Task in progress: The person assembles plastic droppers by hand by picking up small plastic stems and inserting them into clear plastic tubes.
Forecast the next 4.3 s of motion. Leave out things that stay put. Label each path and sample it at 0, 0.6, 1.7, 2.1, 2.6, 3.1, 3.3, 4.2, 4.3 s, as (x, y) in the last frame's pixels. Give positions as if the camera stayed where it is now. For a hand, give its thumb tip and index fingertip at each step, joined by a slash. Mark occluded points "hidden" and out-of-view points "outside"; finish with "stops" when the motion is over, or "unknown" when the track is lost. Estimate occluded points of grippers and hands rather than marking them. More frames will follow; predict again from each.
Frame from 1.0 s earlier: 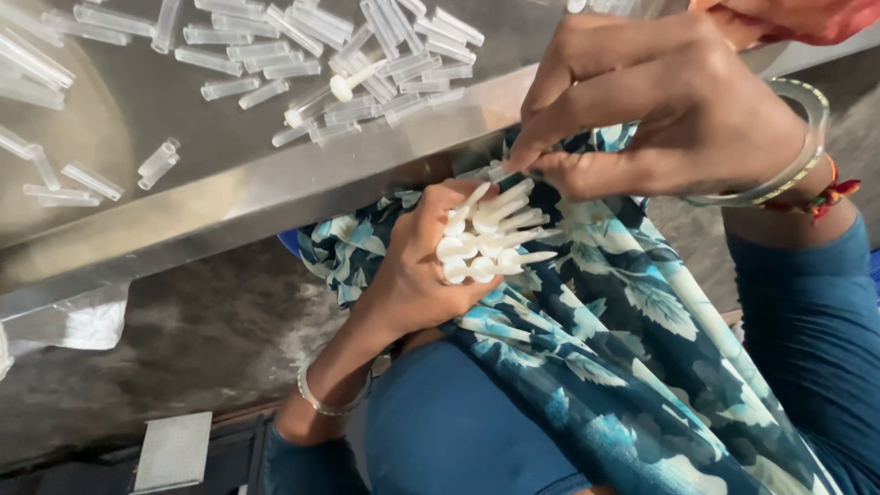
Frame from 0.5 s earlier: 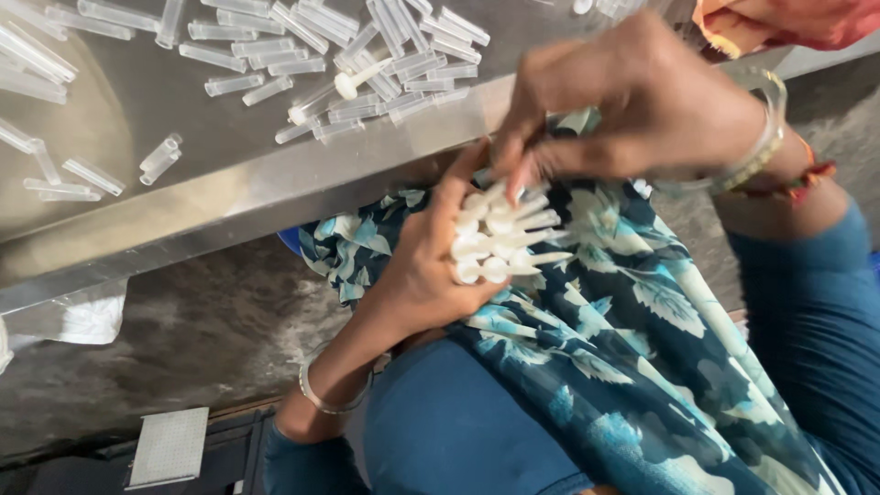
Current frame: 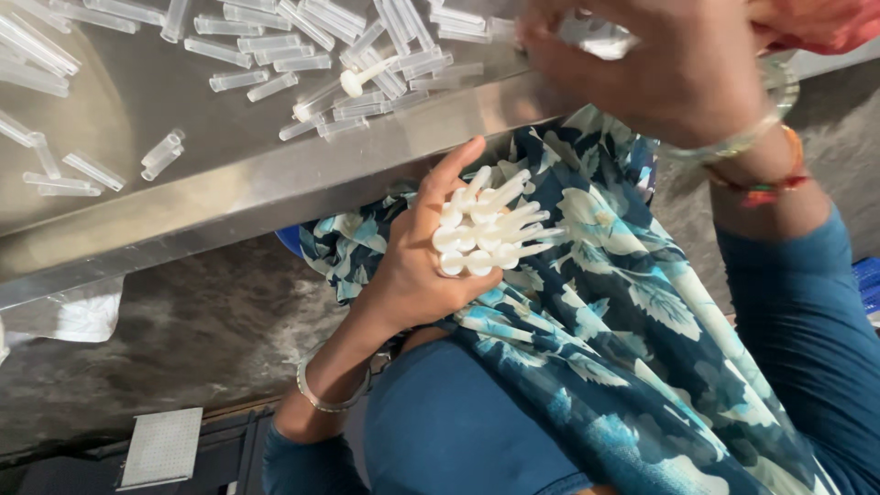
bunch of white-tipped droppers: (485, 228) (507, 250) (486, 232) (490, 234) (472, 217) (482, 227) (482, 230) (396, 181) (396, 184)
short clear plastic tube: (463, 36) (463, 36) (463, 36) (463, 36) (478, 85) (503, 225) hidden hidden hidden
left hand: (497, 267)/(471, 139) (507, 278)/(492, 142) (499, 267)/(472, 143) (507, 271)/(464, 135) (487, 258)/(447, 129) (498, 261)/(440, 120) (494, 264)/(434, 126) (452, 195)/(368, 112) (451, 194)/(369, 115)
right hand: (548, 56)/(544, 34) (518, 238)/(516, 218) (544, 220)/(520, 192) (532, 228)/(491, 224) (535, 97)/(520, 78) (519, 230)/(511, 220) (532, 203)/(526, 190) (517, 97)/(540, 75) (509, 83)/(540, 66)

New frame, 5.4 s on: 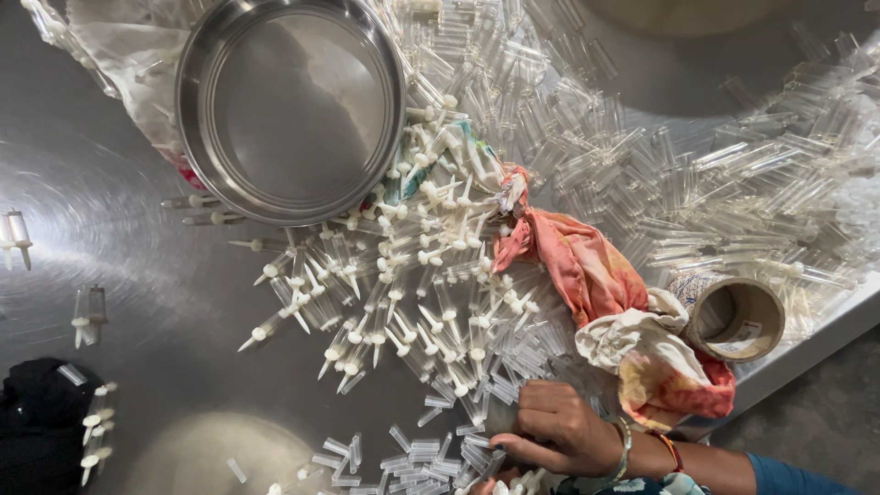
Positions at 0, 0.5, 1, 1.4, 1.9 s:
bunch of white-tipped droppers: (520, 485) (530, 476) (527, 477) (523, 486) outside
left hand: (528, 451)/(484, 414) (525, 454)/(483, 416) (524, 458)/(483, 421) (523, 456)/(485, 420) (524, 482)/(485, 449)
right hand: (499, 446)/(541, 437) (492, 436)/(535, 429) (488, 437)/(531, 428) (486, 448)/(531, 441) (489, 472)/(524, 468)

